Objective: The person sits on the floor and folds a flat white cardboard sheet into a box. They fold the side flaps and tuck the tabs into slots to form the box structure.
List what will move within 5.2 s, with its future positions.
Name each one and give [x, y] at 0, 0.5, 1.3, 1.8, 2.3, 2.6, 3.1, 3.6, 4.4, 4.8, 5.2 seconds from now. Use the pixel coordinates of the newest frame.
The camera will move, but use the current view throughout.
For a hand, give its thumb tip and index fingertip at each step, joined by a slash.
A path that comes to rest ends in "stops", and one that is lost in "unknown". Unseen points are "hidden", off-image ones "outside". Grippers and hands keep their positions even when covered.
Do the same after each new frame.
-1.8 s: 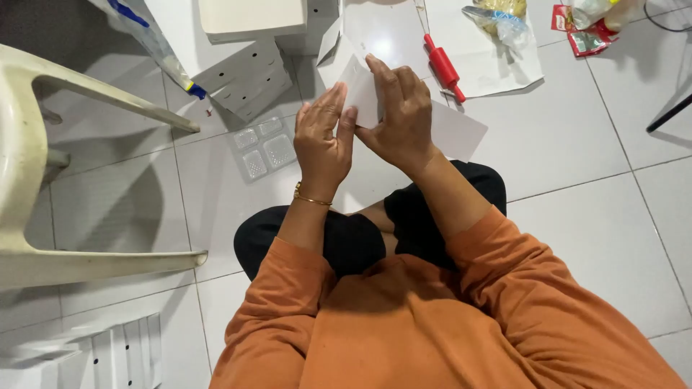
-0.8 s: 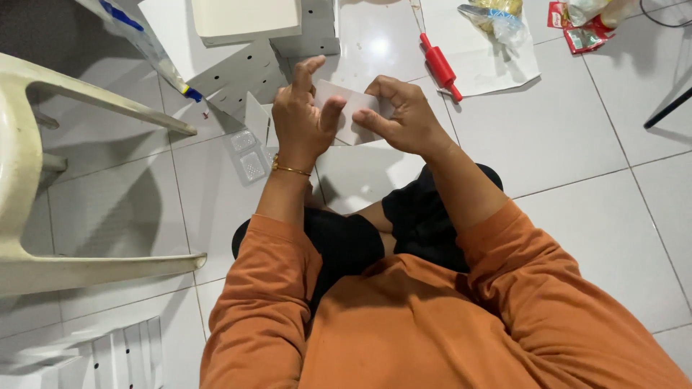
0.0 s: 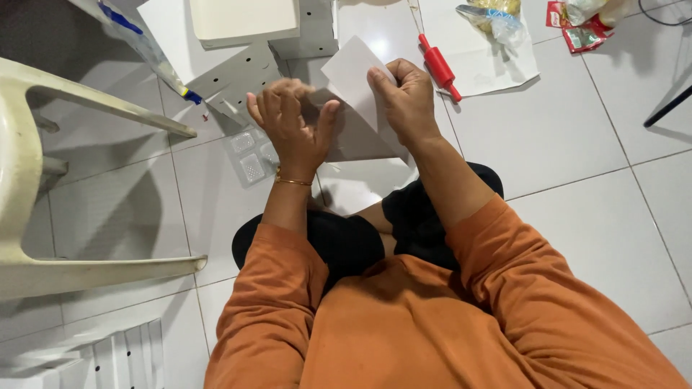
white cardboard box blank: [357, 113] [355, 110] [361, 135] [361, 130] [365, 145] [366, 152] [364, 137] [362, 138] [360, 135] stops
left hand: [332, 102]/[309, 95] [366, 113]/[350, 86] [352, 121]/[354, 113] [348, 124]/[339, 110] [342, 119]/[340, 124] [336, 119]/[335, 124] [340, 118]/[339, 126] [338, 119]/[336, 128] [337, 112]/[336, 120] [332, 115]/[332, 119] [328, 116]/[329, 118]
right hand: [371, 69]/[381, 87] [364, 75]/[372, 64] [351, 111]/[356, 104] [363, 92]/[367, 93] [360, 101]/[364, 99] [360, 95]/[359, 99] [356, 98]/[353, 98] [350, 95]/[361, 105] [337, 101]/[344, 107] [340, 96]/[349, 104] [337, 82]/[345, 103]

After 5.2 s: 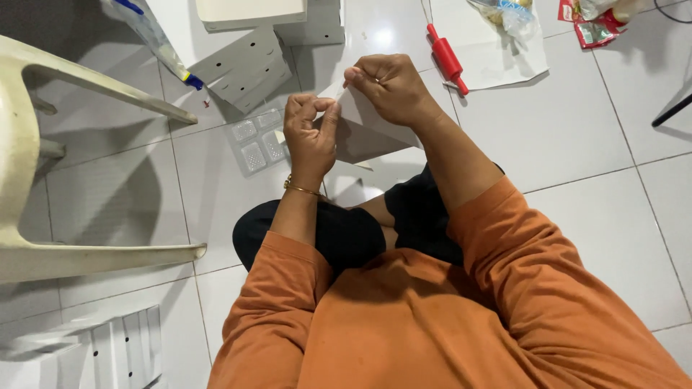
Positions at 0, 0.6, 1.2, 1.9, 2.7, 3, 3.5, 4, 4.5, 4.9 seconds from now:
white cardboard box blank: [362, 125] [339, 89] [358, 97] [355, 92] [357, 123] [355, 121] [358, 124] [360, 126] [357, 128] [368, 111]
left hand: [335, 105]/[336, 107] [268, 117]/[275, 127] [305, 115]/[251, 87] [330, 93]/[329, 101] [339, 97]/[322, 77] [348, 99]/[341, 83] [340, 91]/[335, 98] [345, 92]/[343, 97] [340, 100]/[337, 105] [273, 106]/[283, 116]
right hand: [346, 70]/[354, 92] [385, 80]/[422, 16] [369, 96]/[394, 65] [352, 96]/[365, 59] [357, 101]/[352, 90] [357, 107]/[352, 106] [364, 101]/[362, 102] [359, 98]/[360, 105] [349, 107]/[349, 105] [463, 49]/[465, 19]

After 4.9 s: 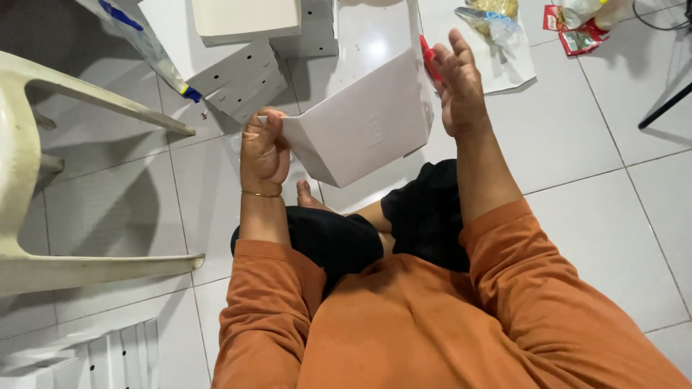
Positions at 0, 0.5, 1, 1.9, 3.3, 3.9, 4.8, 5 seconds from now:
white cardboard box blank: [362, 119] [366, 117] [356, 117] [366, 140] [358, 105] [355, 115] [353, 111] [356, 109]
left hand: [270, 114]/[280, 125] [268, 112]/[234, 99] [350, 118]/[325, 82] [354, 125]/[356, 119] [353, 142]/[306, 120] [321, 164]/[318, 135] [334, 168]/[336, 149] [335, 169]/[338, 147]
right hand: [451, 58]/[453, 31] [407, 78]/[416, 76] [370, 102]/[371, 93] [358, 101]/[368, 108] [369, 146]/[361, 141] [375, 147]/[386, 128] [355, 110]/[369, 71] [361, 105]/[385, 71]

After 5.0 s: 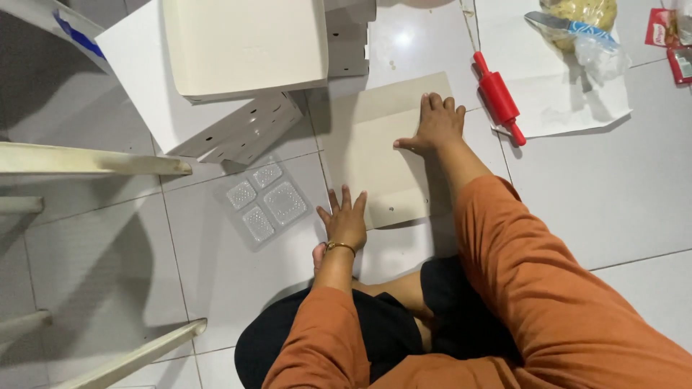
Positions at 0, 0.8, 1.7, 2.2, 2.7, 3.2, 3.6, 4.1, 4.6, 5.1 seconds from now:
white cardboard box blank: [387, 149] [389, 133] [384, 132] [383, 135] [384, 133] [387, 129] [386, 123] [378, 130] [467, 139] [393, 165]
left hand: [359, 224]/[363, 194] [364, 197]/[360, 187] [386, 199]/[387, 178] [389, 210]/[374, 181] [378, 208]/[349, 184] [388, 212]/[373, 183] [370, 210]/[349, 186] [452, 157]/[398, 143] [376, 197]/[406, 189] [320, 194]/[321, 175]
right hand: [393, 145]/[424, 98] [433, 182]/[430, 180] [386, 198]/[381, 174] [393, 209]/[408, 175] [413, 193]/[441, 161] [403, 197]/[411, 168] [454, 156]/[471, 148] [447, 160]/[450, 164] [474, 159]/[526, 137] [427, 189]/[427, 192]

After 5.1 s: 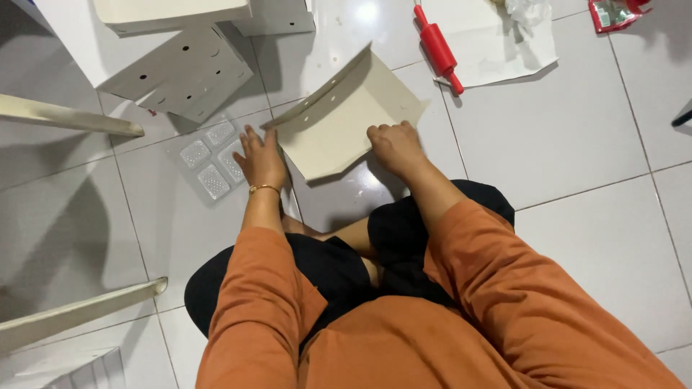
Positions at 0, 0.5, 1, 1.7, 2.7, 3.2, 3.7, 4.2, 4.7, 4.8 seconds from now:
white cardboard box blank: [344, 119] [342, 116] [339, 103] [338, 98] [349, 89] [349, 87] [341, 102] [333, 106] [333, 109] [331, 100]
left hand: [274, 151]/[275, 132] [321, 167]/[324, 161] [314, 148]/[301, 133] [344, 159]/[343, 133] [344, 159]/[340, 136] [344, 165]/[332, 140] [349, 170]/[343, 144] [352, 170]/[345, 146] [367, 168]/[345, 126] [364, 158]/[362, 108]
right hand: [377, 142]/[378, 145] [357, 156]/[355, 149] [378, 123]/[396, 100] [344, 154]/[342, 130] [342, 157]/[341, 136] [356, 145]/[361, 124] [357, 156]/[366, 135] [372, 153]/[372, 137] [392, 122]/[394, 128] [388, 121]/[388, 123]

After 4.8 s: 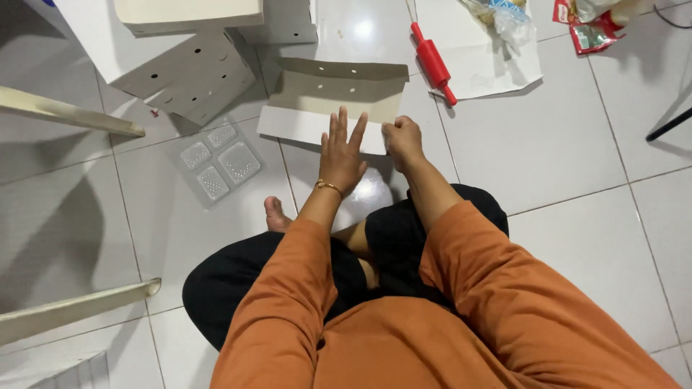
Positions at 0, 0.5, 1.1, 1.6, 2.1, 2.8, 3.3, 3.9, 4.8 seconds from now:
white cardboard box blank: [333, 106] [339, 111] [343, 113] [338, 115] [347, 110] [343, 106] stops
left hand: [363, 162]/[363, 114] [349, 155]/[352, 154] [336, 200]/[357, 165] [331, 198]/[314, 165] [333, 163]/[307, 147] [330, 159]/[320, 151] [331, 160]/[320, 149] [331, 160]/[318, 150] [326, 163]/[317, 151]
right hand: [386, 129]/[386, 131] [357, 144]/[356, 140] [381, 169]/[372, 139] [370, 163]/[369, 157] [373, 146]/[385, 131] [346, 176]/[336, 155] [359, 167]/[365, 147] [345, 175]/[337, 157] [378, 157]/[377, 141]

